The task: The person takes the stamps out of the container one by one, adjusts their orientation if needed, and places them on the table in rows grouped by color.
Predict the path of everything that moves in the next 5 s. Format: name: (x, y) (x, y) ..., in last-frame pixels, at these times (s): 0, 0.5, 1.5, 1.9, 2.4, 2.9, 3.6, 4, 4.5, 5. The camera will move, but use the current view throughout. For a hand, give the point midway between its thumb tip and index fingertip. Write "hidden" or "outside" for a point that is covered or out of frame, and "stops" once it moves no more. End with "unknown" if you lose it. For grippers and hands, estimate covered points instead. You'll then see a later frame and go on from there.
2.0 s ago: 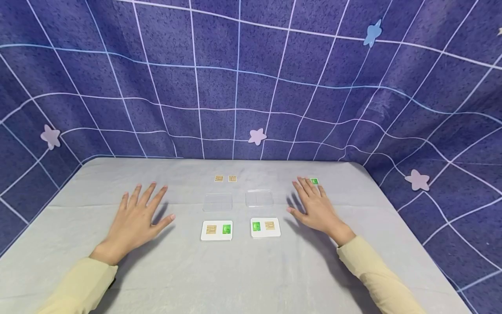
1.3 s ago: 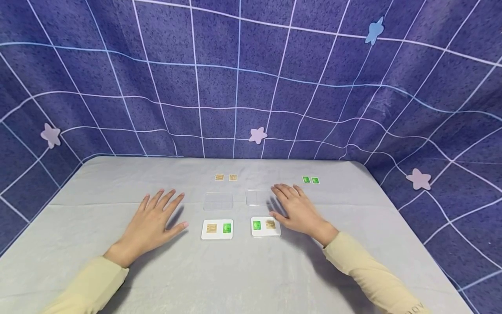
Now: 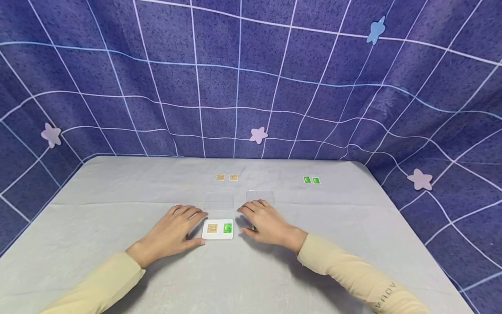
green stamp: (227, 228) (227, 228) (227, 228) (228, 228) (228, 228) (227, 228) (227, 228) (227, 227) (237, 214) (253, 204)
right hand: (234, 221) (227, 227) (224, 227) (224, 227) (223, 228) (223, 228) (224, 224) (225, 221) (236, 210) (251, 200)

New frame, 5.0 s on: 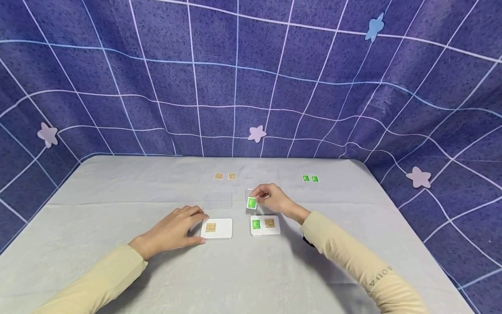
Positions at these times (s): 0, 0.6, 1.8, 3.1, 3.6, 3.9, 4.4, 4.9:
green stamp: (252, 203) (268, 195) (291, 180) (297, 176) stops
right hand: (249, 199) (265, 191) (288, 176) (294, 174) stops

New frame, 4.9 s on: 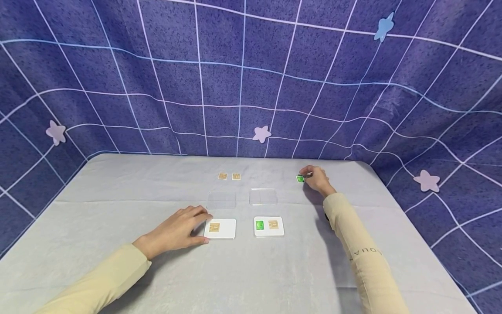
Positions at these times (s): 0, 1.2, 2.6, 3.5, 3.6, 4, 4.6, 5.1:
right hand: (299, 176) (298, 175) (259, 201) (230, 221) (228, 222) (220, 224) (216, 226) (213, 226)

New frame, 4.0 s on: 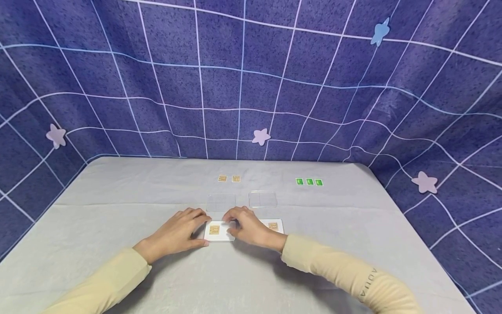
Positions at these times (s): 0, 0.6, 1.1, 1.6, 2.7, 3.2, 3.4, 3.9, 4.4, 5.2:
tan stamp: (214, 230) (214, 230) (214, 230) (214, 230) (215, 229) (215, 228) (216, 228) (219, 225) (231, 211) (251, 189)
right hand: (220, 226) (216, 228) (213, 228) (212, 229) (212, 230) (214, 227) (215, 225) (218, 221) (231, 207) (249, 186)

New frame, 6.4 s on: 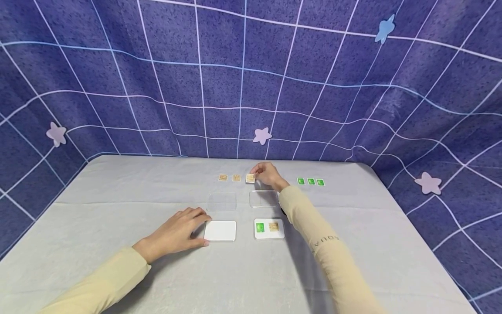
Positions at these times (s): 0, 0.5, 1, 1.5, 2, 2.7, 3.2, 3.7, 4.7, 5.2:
left hand: (205, 231) (205, 231) (205, 231) (205, 231) (205, 231) (205, 231) (205, 231) (205, 231) (218, 230) (229, 232)
right hand: (248, 175) (247, 175) (247, 175) (248, 174) (248, 175) (246, 177) (247, 177) (248, 176) (260, 194) (267, 210)

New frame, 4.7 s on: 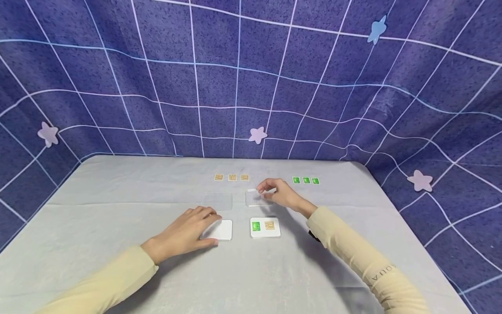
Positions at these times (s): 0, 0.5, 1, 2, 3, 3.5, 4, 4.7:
tan stamp: (270, 226) (270, 226) (270, 226) (270, 226) (269, 225) (269, 224) (269, 222) (270, 213)
left hand: (214, 229) (225, 231) (235, 229) (247, 227) stops
right hand: (255, 194) (262, 209) (268, 221) (266, 225) (265, 226) (265, 225) (265, 222) (266, 212)

